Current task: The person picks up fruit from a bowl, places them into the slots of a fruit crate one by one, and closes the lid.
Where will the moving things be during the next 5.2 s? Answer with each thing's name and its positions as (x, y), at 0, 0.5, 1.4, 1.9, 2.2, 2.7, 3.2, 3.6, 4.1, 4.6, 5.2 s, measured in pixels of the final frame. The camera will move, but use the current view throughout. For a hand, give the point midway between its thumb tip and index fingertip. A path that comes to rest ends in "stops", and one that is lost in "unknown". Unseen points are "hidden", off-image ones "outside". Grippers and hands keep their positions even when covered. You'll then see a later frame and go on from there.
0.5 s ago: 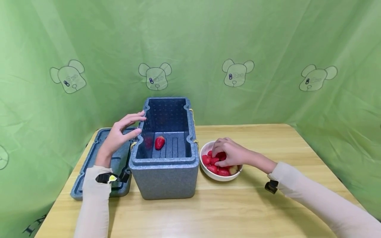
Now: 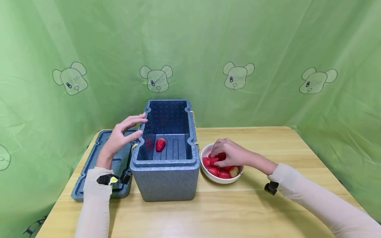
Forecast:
small red strawberry: (221, 157) (221, 154) (212, 124) (203, 113) (194, 111) (178, 117) (170, 128) (168, 137) (160, 152) stops
right hand: (222, 160) (221, 155) (220, 125) (212, 114) (203, 112) (189, 118) (182, 128) (179, 138) (177, 135) (178, 132) (199, 124)

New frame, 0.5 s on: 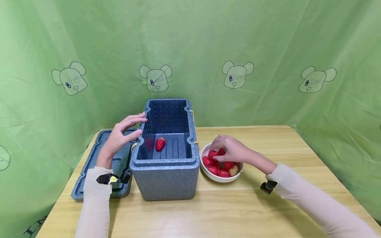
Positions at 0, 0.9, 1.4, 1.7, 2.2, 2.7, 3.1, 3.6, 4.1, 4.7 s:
small red strawberry: (221, 153) (211, 123) (203, 112) (193, 110) (177, 116) (170, 127) (167, 136) (160, 151) stops
right hand: (221, 154) (219, 124) (212, 114) (203, 112) (188, 117) (181, 127) (179, 137) (176, 135) (178, 132) (199, 123)

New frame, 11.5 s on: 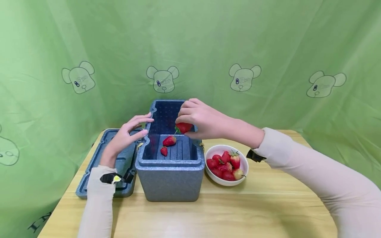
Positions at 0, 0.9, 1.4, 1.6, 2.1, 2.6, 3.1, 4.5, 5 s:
round red strawberry with a long green stem: (184, 127) (172, 138) (173, 140) (173, 141) (185, 155) stops
right hand: (191, 128) (180, 137) (180, 140) (180, 141) (180, 142) (184, 136) (200, 126) (229, 155) (231, 158)

